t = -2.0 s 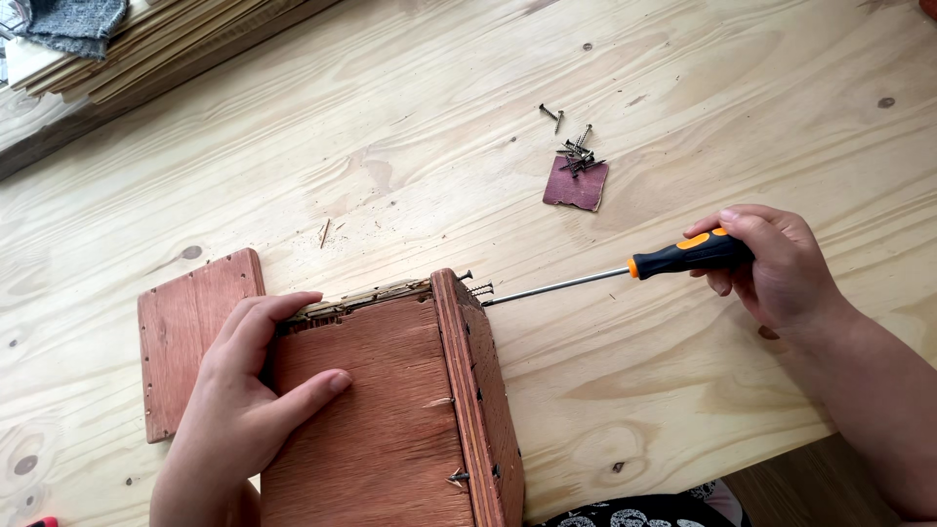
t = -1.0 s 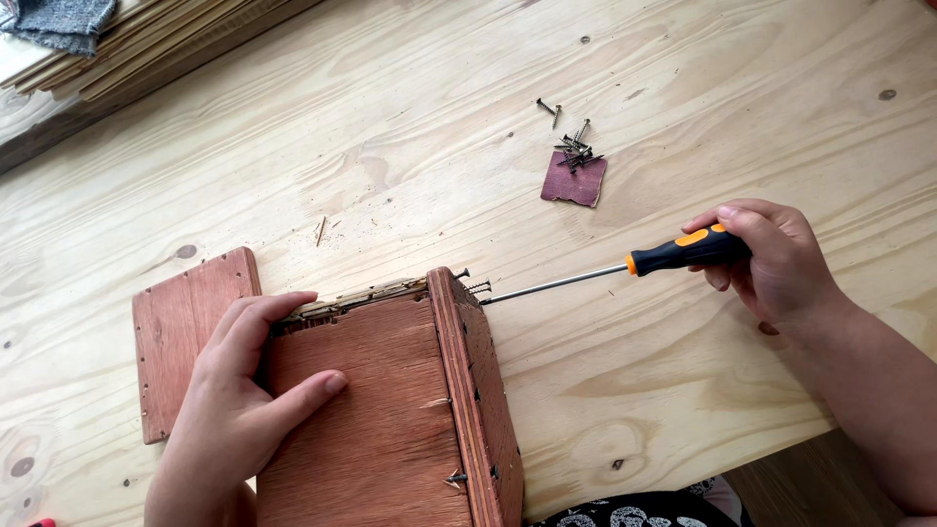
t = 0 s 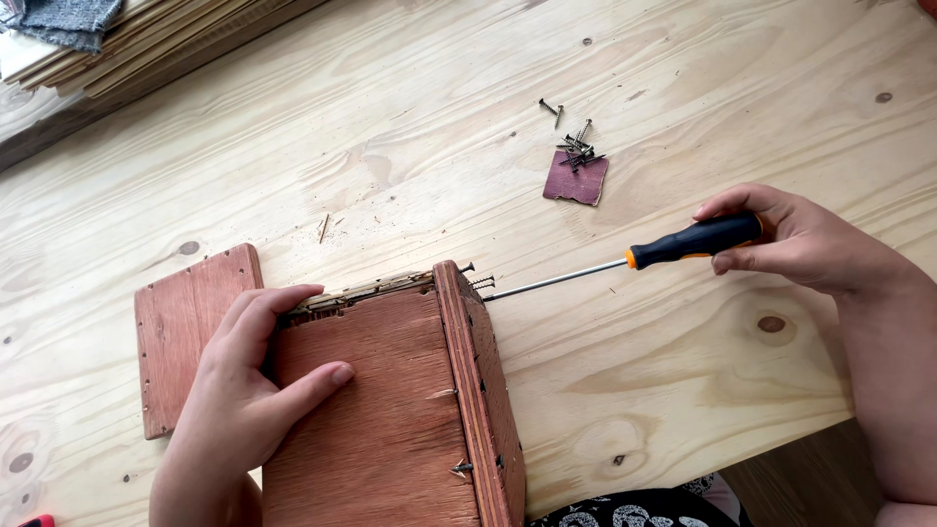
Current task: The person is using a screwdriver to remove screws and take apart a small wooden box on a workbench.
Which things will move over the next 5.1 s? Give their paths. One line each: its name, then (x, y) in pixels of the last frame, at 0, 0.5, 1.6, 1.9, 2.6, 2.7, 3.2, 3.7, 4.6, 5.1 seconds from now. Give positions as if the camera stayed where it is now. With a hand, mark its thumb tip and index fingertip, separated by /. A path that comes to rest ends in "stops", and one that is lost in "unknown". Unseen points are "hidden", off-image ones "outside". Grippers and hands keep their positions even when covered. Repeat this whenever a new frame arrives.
right hand: (719, 267)/(701, 221) (720, 237)/(693, 204) (715, 227)/(689, 202) (720, 221)/(687, 207) (737, 225)/(701, 201) (730, 220)/(685, 208) (730, 209)/(694, 202) (736, 192)/(687, 216) (745, 190)/(691, 214) (742, 227)/(701, 197)

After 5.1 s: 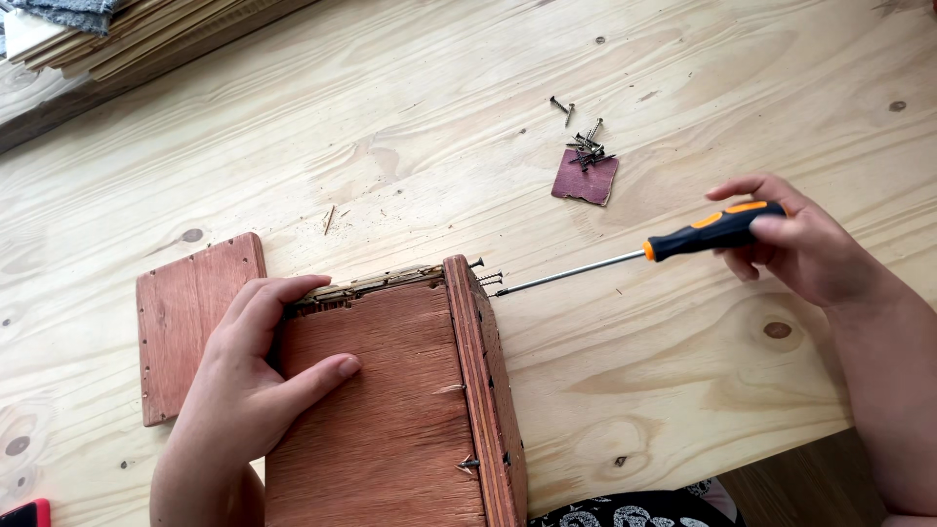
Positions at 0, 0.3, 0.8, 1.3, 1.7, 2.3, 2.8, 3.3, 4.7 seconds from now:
black and orange screwdriver: (651, 249) (653, 249) (650, 249) (653, 248) (654, 243) (654, 242) (749, 229) (735, 298) (715, 291)
right hand: (754, 229)/(713, 198) (745, 223)/(713, 194) (741, 204)/(708, 200) (752, 196)/(715, 208) (748, 226)/(720, 196) (765, 201)/(712, 195) (915, 196)/(847, 203) (908, 272)/(837, 273) (860, 257)/(798, 261)

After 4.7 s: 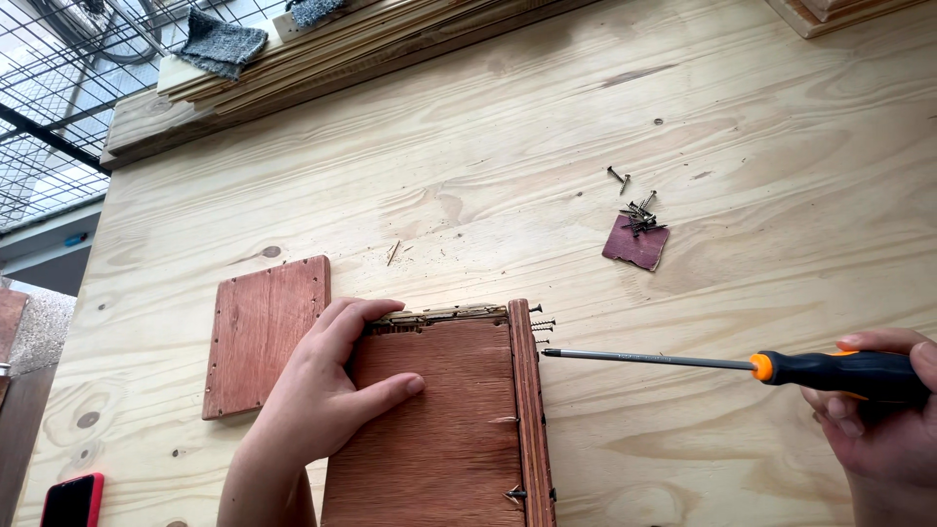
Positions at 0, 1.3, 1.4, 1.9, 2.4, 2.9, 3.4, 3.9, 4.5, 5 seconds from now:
black and orange screwdriver: (760, 366) (753, 341) (752, 342) (757, 330) (739, 329) (734, 331) (763, 338) (744, 337) (744, 332) (776, 347)
right hand: (912, 352)/(847, 347) (901, 337)/(829, 309) outside/(800, 321) (881, 352)/(845, 270) (895, 307)/(783, 301) (851, 287)/(778, 308) (936, 334)/(881, 306) (920, 301)/(791, 302) (870, 287)/(816, 286) outside/(912, 313)

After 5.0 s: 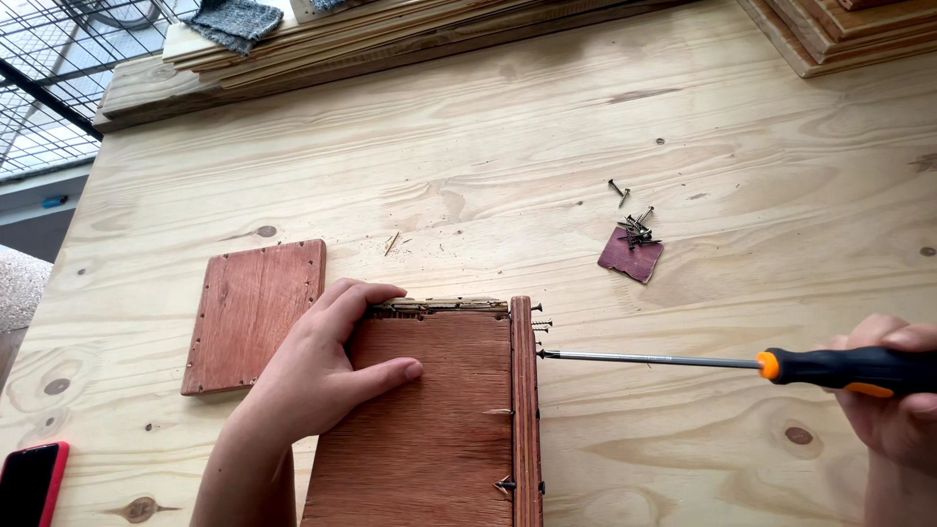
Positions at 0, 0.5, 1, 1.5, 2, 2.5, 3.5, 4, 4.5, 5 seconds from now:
black and orange screwdriver: (764, 365) (742, 349) (749, 354) (762, 360) (752, 362) (752, 364) (792, 434) (764, 432) (751, 426) (763, 438)
right hand: (919, 402)/(892, 341) (934, 341)/(811, 315) (905, 366)/(830, 299) outside/(866, 322) outside/(849, 345) outside/(836, 330) outside/(903, 418) outside/(880, 421) outside/(865, 413) (933, 448)/(886, 427)

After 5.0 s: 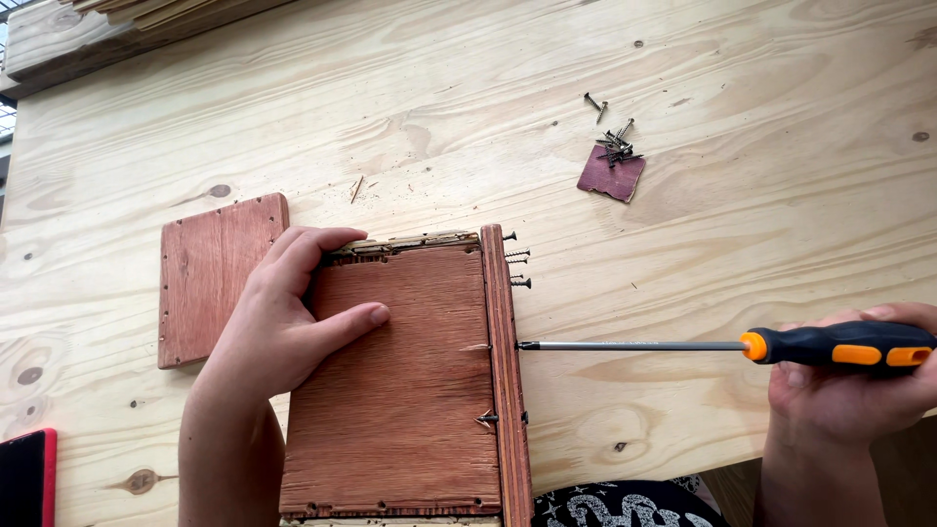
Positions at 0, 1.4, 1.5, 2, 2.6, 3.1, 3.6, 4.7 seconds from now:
black and orange screwdriver: (748, 346) (758, 320) (762, 324) (743, 316) (747, 316) (757, 314) (763, 321) (773, 337)
right hand: (920, 336)/(873, 320) (929, 307)/(877, 278) outside/(895, 272) (901, 284)/(829, 267) (923, 292)/(825, 273) (825, 322)/(842, 276) (922, 306)/(862, 285) outside/(876, 312)

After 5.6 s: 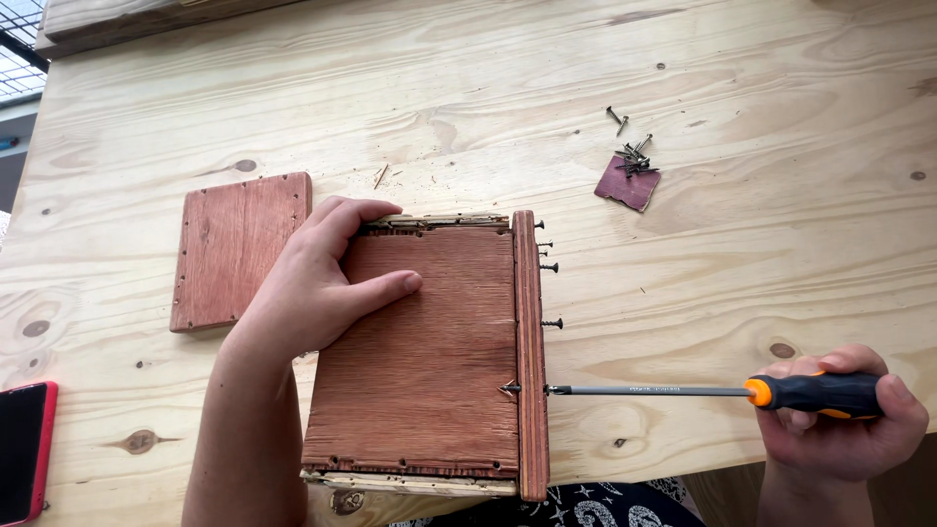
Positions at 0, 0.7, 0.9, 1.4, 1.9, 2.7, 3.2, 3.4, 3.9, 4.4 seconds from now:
black and orange screwdriver: (751, 391) (743, 388) (746, 389) (774, 399) (759, 394) (749, 397) (752, 393) (748, 392) (772, 399) (773, 389)
left hand: (413, 280)/(397, 212) (413, 279)/(398, 213) (413, 277)/(397, 210) (415, 280)/(397, 214) (413, 282)/(392, 215) (533, 493)/(547, 411) (524, 460)/(548, 408) (526, 471)/(547, 406) (521, 455)/(543, 407) (508, 456)/(543, 411)
right hand: (889, 383)/(829, 367) (867, 375)/(813, 363) (871, 380)/(817, 365) (874, 407)/(870, 380) (907, 390)/(846, 377) (895, 391)/(835, 375) (903, 373)/(832, 368) (893, 370)/(817, 368) (920, 390)/(890, 375) (916, 411)/(915, 370)

